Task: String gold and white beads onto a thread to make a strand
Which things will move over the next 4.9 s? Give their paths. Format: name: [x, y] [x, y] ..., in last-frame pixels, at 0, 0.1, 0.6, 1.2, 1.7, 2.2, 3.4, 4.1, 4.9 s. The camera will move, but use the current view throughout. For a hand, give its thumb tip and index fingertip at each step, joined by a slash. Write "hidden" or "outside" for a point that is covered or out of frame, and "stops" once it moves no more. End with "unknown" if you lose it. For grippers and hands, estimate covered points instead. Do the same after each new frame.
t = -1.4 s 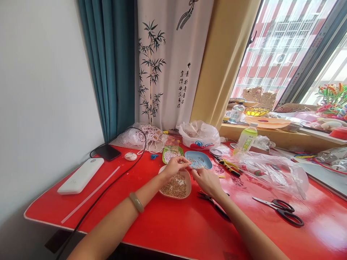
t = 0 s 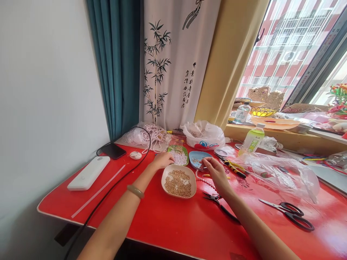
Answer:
left hand: [173, 162]/[175, 163] [172, 161]/[174, 162] [168, 160]/[172, 163] [170, 162]/[172, 164] [177, 159]/[179, 158] [190, 162]/[189, 159] [193, 165]/[192, 163] stops
right hand: [205, 160]/[203, 163] [205, 160]/[203, 163] [203, 160]/[202, 164] [201, 162]/[200, 167] [198, 165]/[198, 170] [196, 168]/[197, 173] [198, 172]/[197, 174] [196, 170]/[197, 173] [197, 167]/[196, 171]

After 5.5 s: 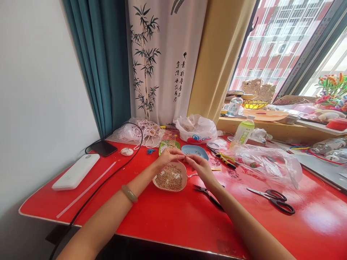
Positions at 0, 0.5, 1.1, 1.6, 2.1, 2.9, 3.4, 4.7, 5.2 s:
left hand: [184, 157]/[185, 156] [180, 155]/[180, 155] [180, 172]/[183, 172] [179, 166]/[180, 166] [176, 178]/[177, 175] [180, 158]/[181, 157] stops
right hand: [188, 158]/[184, 161] [188, 159]/[187, 163] [188, 159]/[188, 163] [187, 159]/[188, 163] [186, 160]/[187, 164] [185, 166]/[185, 170] stops

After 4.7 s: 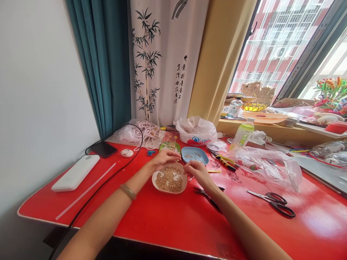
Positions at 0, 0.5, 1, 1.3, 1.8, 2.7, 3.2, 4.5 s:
gold and white bead strand: [189, 178] [189, 178] [189, 178] [189, 178] [190, 177] [189, 177] [191, 176] [197, 167]
right hand: [186, 167]/[185, 171] [185, 167]/[185, 171] [185, 167]/[185, 171] [185, 168]/[185, 171] [186, 167]/[186, 170] [183, 165]/[183, 170] [185, 164]/[183, 167] [195, 154]/[194, 159]

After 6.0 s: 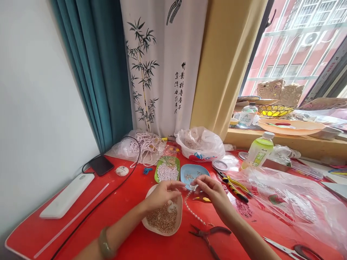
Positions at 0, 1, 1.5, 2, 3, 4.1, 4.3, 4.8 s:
gold and white bead strand: [188, 207] [194, 204] [192, 203] [196, 200] [183, 173] [180, 172] stops
left hand: [181, 193]/[186, 185] [156, 183]/[159, 183] [153, 181]/[156, 181] [170, 182]/[173, 181] [178, 155]/[176, 155] [170, 151]/[170, 151] stops
right hand: [197, 179]/[195, 185] [200, 194]/[198, 199] [199, 194]/[197, 201] [199, 185]/[198, 189] [191, 192]/[185, 196] [195, 195]/[187, 200] [195, 197]/[187, 200] [194, 198]/[192, 205]

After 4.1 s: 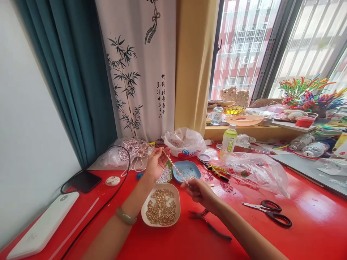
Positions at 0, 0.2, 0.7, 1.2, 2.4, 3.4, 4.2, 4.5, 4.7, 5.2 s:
left hand: [162, 150]/[162, 149] [162, 150]/[162, 149] [162, 151]/[162, 150] [163, 153]/[162, 151] [161, 152]/[161, 149] [161, 152]/[161, 149] [160, 151]/[160, 150] [161, 152]/[161, 150] [162, 151]/[161, 150] [179, 160]/[178, 160]
right hand: [189, 182]/[184, 188] [189, 183]/[183, 188] [189, 184]/[188, 190] [191, 185]/[189, 190] [190, 183]/[187, 189] [191, 183]/[185, 189] [187, 187]/[185, 194] [187, 188]/[185, 194] [187, 186]/[182, 192] [190, 170]/[186, 167]

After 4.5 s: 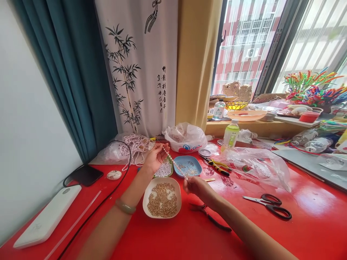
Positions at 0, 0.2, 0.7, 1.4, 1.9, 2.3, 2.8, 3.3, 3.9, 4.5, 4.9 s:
gold and white bead strand: [174, 163] [174, 163] [179, 162] [183, 170] [175, 167] [172, 164] stops
left hand: [162, 146]/[162, 145] [163, 146]/[163, 144] [180, 155]/[180, 154] [186, 160]/[185, 160] [168, 145]/[166, 145] [163, 144]/[162, 143] stops
right hand: [189, 182]/[187, 188] [188, 180]/[183, 186] [191, 164]/[187, 161] [188, 150]/[186, 154] [185, 173]/[179, 179] [181, 184]/[175, 185] [182, 180]/[180, 187] [185, 179]/[180, 182] [184, 181]/[182, 187] [183, 176]/[178, 183] [183, 177]/[179, 183]

